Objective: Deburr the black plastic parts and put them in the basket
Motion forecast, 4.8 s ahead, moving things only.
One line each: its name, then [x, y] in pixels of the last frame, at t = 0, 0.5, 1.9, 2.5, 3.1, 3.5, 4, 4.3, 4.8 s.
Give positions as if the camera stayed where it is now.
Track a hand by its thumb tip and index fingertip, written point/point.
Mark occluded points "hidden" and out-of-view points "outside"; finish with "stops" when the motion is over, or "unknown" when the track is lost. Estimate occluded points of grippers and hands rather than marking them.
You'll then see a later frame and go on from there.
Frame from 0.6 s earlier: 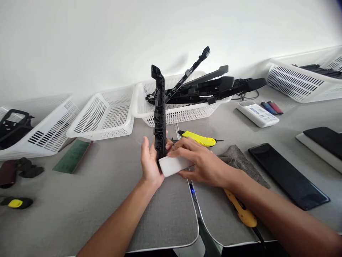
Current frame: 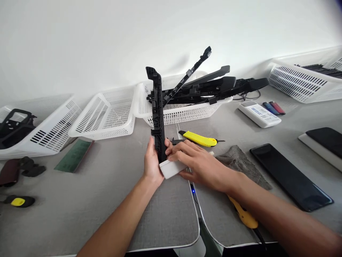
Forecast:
long black plastic part: [158, 117] [156, 117] [171, 118] [175, 118] [181, 118] [180, 118] [176, 118] [178, 119] [178, 119]
white and gray sanding block: [175, 167] [177, 161] [186, 147] [191, 140] [198, 132] [191, 137] [184, 152] [185, 163] [186, 165]
left hand: [152, 135]/[167, 145] [152, 135]/[167, 144] [162, 134]/[179, 149] [169, 135]/[180, 153] [177, 140]/[185, 151] [171, 137]/[181, 153] [164, 135]/[180, 151] [164, 136]/[184, 147] [163, 136]/[185, 141]
right hand: [180, 167]/[170, 162] [180, 164]/[171, 161] [182, 156]/[179, 140] [185, 149]/[185, 135] [190, 141]/[191, 127] [185, 146]/[185, 133] [184, 147]/[186, 160] [181, 153]/[194, 163] [179, 157]/[189, 166]

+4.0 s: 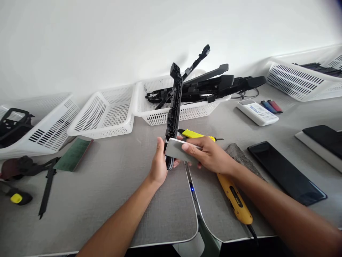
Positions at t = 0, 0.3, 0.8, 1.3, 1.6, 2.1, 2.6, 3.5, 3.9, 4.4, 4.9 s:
long black plastic part: [174, 116] [176, 118] [176, 117] [167, 117] [184, 121] [181, 124] [186, 123] [184, 125] [180, 131] [171, 134] [175, 140]
white and gray sanding block: [182, 151] [183, 161] [184, 163] [181, 165] [192, 137] [195, 132] [188, 132] [191, 133] [192, 131] [188, 140] [186, 146]
left hand: [162, 134]/[179, 149] [162, 135]/[182, 145] [162, 134]/[184, 139] [153, 132]/[177, 137] [176, 140]/[184, 162] [180, 143]/[186, 154] [185, 147]/[186, 151] [181, 143]/[184, 146] [183, 146]/[185, 150] [160, 135]/[173, 134] [183, 147]/[179, 136]
right hand: [182, 145]/[184, 158] [179, 151]/[192, 161] [177, 155]/[187, 164] [174, 163]/[184, 166] [190, 131]/[200, 145] [195, 125]/[202, 141] [191, 137]/[192, 134] [195, 139]/[197, 134] [193, 139]/[197, 134] [183, 143]/[182, 140] [182, 148]/[182, 144]

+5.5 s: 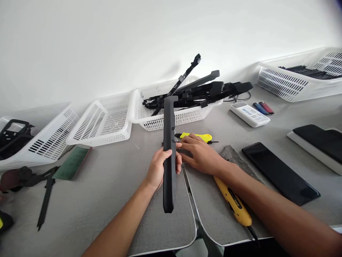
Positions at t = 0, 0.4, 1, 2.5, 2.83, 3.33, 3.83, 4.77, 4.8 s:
long black plastic part: [169, 148] [169, 148] [168, 152] [168, 160] [172, 163] [172, 161] [168, 158] [174, 162] [174, 162]
white and gray sanding block: [183, 153] [174, 186] stops
yellow rotary tool: [230, 197] [230, 197] [212, 209] [184, 153] [185, 131] [187, 128] [187, 194] [189, 144] [189, 143]
left hand: [173, 149]/[181, 144] [172, 147]/[181, 146] [157, 143]/[178, 145] [169, 150]/[178, 161] [172, 151]/[184, 159] [170, 151]/[183, 154] [156, 149]/[178, 151] unknown
right hand: [177, 154]/[175, 151] [196, 150]/[199, 145] [212, 230]/[205, 181] [184, 164]/[181, 136] [183, 142]/[183, 117] [185, 136]/[185, 112] [190, 208]/[179, 171] [186, 155]/[185, 128] [186, 152]/[186, 126]

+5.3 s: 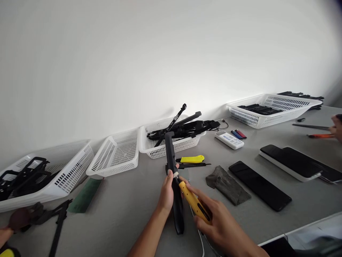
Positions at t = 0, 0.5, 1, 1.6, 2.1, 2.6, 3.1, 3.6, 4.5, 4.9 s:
long black plastic part: [174, 180] [179, 184] [185, 189] [185, 192] [184, 192] [183, 196] [183, 197] [182, 197] [176, 193] [177, 195]
yellow rotary tool: [194, 202] [219, 203] [225, 201] [226, 201] [222, 209] [221, 211] [220, 212] [218, 215] [225, 199] [221, 201]
left hand: [171, 167]/[183, 169] [182, 178]/[189, 172] [191, 182]/[195, 184] [191, 181]/[195, 183] [189, 178]/[194, 185] [189, 178]/[192, 187] [190, 180]/[191, 189] [189, 179]/[191, 189] [179, 170]/[182, 179] [176, 169]/[183, 173]
right hand: [199, 217]/[185, 184] [225, 213]/[203, 186] [231, 212]/[208, 185] [232, 213]/[209, 186] [231, 221]/[206, 192] [231, 221]/[206, 192] [230, 222]/[204, 194] [230, 228]/[205, 199] [224, 204]/[217, 188] [221, 195]/[215, 184]

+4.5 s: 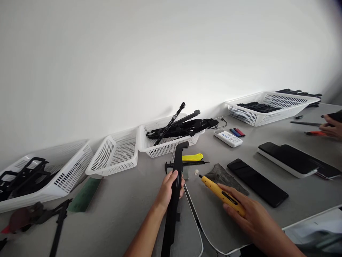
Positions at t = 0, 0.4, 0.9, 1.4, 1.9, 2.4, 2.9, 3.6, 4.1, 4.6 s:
long black plastic part: [175, 191] [177, 193] [173, 189] [169, 181] [168, 183] [171, 184] [181, 185] [178, 188] [172, 191] [172, 187]
gray cloth: [227, 178] [227, 178] [220, 174] [207, 196] [168, 200] [168, 174] [174, 155] [201, 144] [195, 200] [195, 200]
left hand: [178, 169]/[182, 178] [175, 168]/[183, 171] [171, 168]/[183, 173] [164, 164]/[174, 166] [162, 163]/[169, 163] [170, 169]/[177, 165] [176, 169]/[183, 162] [175, 177]/[182, 168] [167, 167]/[172, 157] [168, 167]/[172, 159]
right hand: [223, 201]/[216, 186] [220, 192]/[215, 182] [222, 179]/[217, 176] [209, 193]/[208, 194] [178, 206]/[172, 202] [175, 188]/[167, 174] [176, 169]/[174, 154] [205, 148]/[198, 145] [185, 170]/[178, 162] [180, 163]/[178, 163]

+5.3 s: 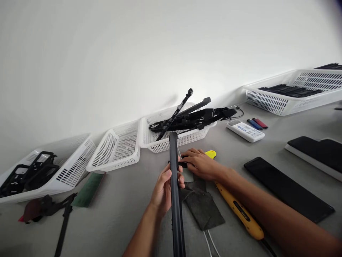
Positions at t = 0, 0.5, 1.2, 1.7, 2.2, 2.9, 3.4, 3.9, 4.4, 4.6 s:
long black plastic part: [175, 188] [174, 189] [157, 185] [156, 186] [159, 183] [164, 180] [164, 180] [156, 181] stops
black caliper: [183, 163] [185, 164] [188, 145] [199, 142] [206, 132] [190, 158] [188, 161] [187, 161] stops
left hand: [171, 169]/[176, 156] [170, 168]/[177, 158] [149, 164]/[158, 157] [156, 164]/[166, 157] unknown
right hand: [187, 164]/[179, 164] [185, 165]/[185, 166] [186, 150]/[188, 147] [189, 152]/[190, 147] [194, 143]/[191, 139] [180, 166]/[173, 157] [181, 167]/[175, 160] [182, 166]/[177, 160] [187, 168]/[175, 159] [187, 169]/[176, 157]

